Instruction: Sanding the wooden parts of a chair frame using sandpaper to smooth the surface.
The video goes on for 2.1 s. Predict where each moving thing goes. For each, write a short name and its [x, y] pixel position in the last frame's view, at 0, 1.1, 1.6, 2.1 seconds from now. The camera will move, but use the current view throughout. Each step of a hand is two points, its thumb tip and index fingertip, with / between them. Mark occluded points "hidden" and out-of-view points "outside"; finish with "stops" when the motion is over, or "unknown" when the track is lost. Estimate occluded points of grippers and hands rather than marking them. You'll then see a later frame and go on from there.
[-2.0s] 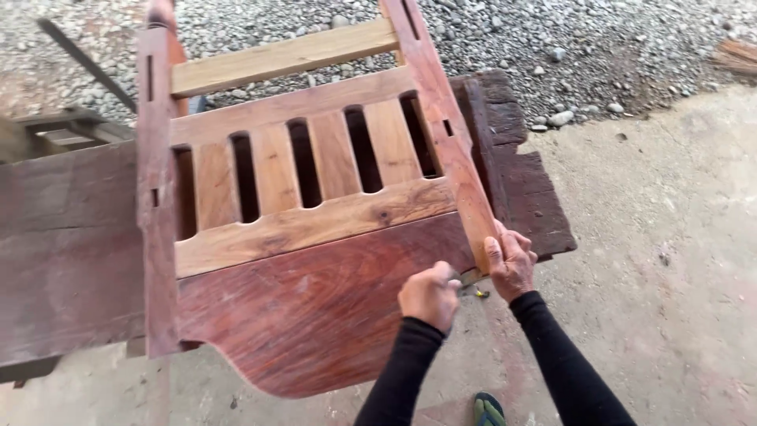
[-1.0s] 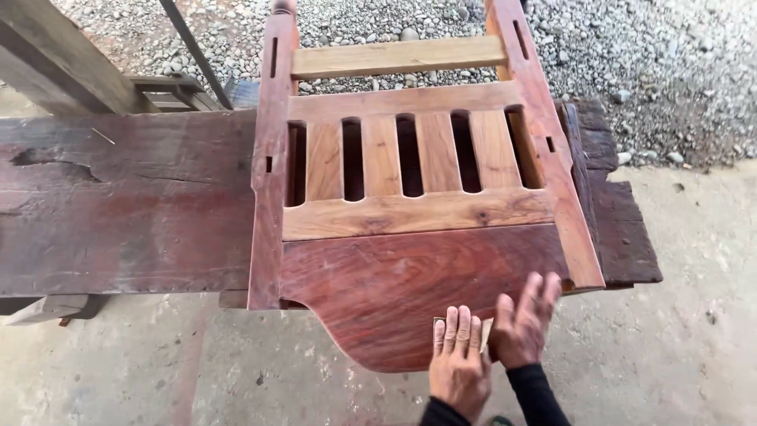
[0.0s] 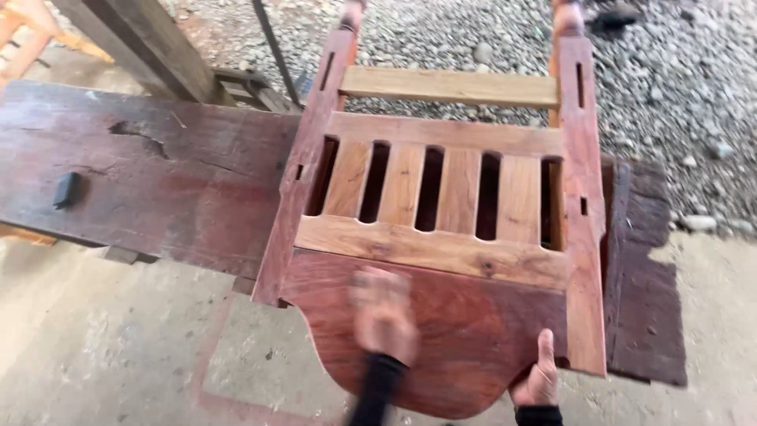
folded piece of sandpaper: [382, 284] [370, 285] [315, 272] [294, 264]
left hand: [365, 303]/[351, 273] [378, 296]/[373, 270] [351, 296]/[349, 274] [323, 290]/[322, 268]
right hand: [550, 332]/[526, 319] [545, 356]/[539, 358] [542, 357]/[531, 355] [547, 350]/[537, 361]

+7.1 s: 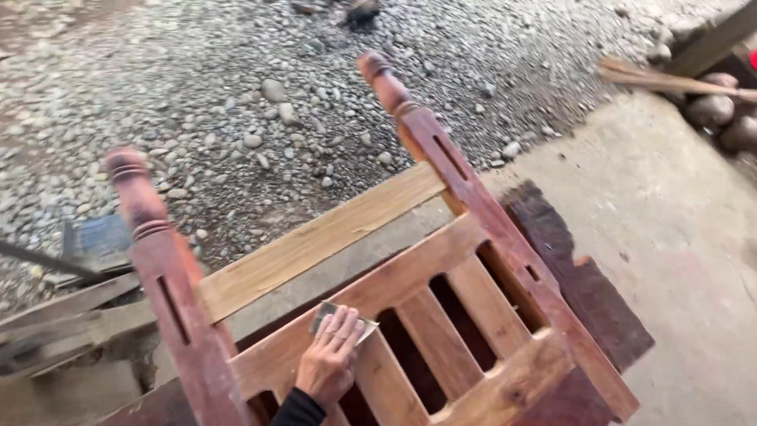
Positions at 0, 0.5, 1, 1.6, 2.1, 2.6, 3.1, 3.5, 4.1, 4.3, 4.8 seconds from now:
folded piece of sandpaper: [342, 324] [412, 272] [462, 232] [363, 291] [347, 305] [417, 384] outside [567, 361] outside outside outside
left hand: [358, 342]/[367, 313] [415, 298]/[429, 272] [459, 260]/[470, 234] [366, 321]/[370, 290] [365, 324]/[363, 300] unknown

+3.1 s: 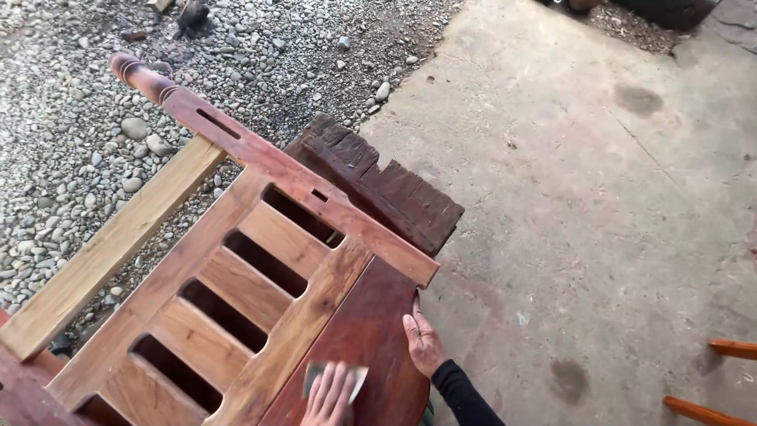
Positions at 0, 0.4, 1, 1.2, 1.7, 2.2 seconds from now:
folded piece of sandpaper: [335, 381] [384, 264] outside [445, 425] [421, 328] [422, 310]
left hand: [349, 384]/[352, 362] [396, 286]/[396, 264] outside outside [335, 330]/[319, 309] [334, 329]/[320, 308]
right hand: [408, 321]/[415, 299] [410, 331]/[411, 312] outside/[422, 425] outside [425, 328]/[414, 335] [421, 311]/[414, 321]

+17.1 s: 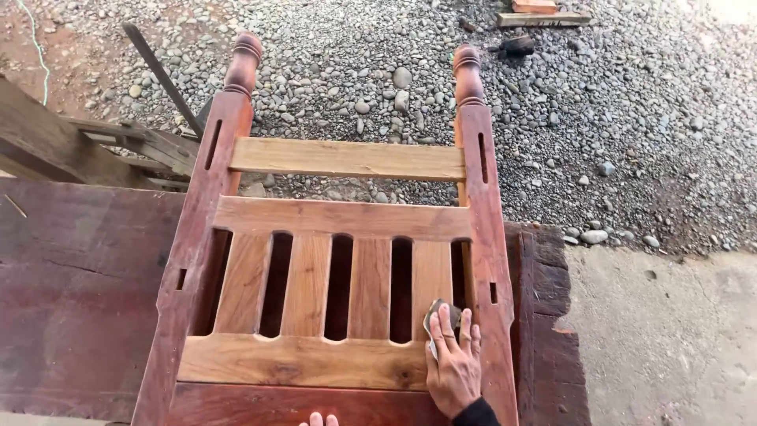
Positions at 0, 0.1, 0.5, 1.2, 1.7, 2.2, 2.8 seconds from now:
folded piece of sandpaper: [441, 322] [434, 278] [435, 304] [383, 381] [376, 249] [355, 266] [368, 287]
right hand: [430, 338]/[434, 307] [425, 296]/[430, 267] [429, 328]/[433, 296] [461, 292]/[483, 262] [461, 236]/[485, 208] stops

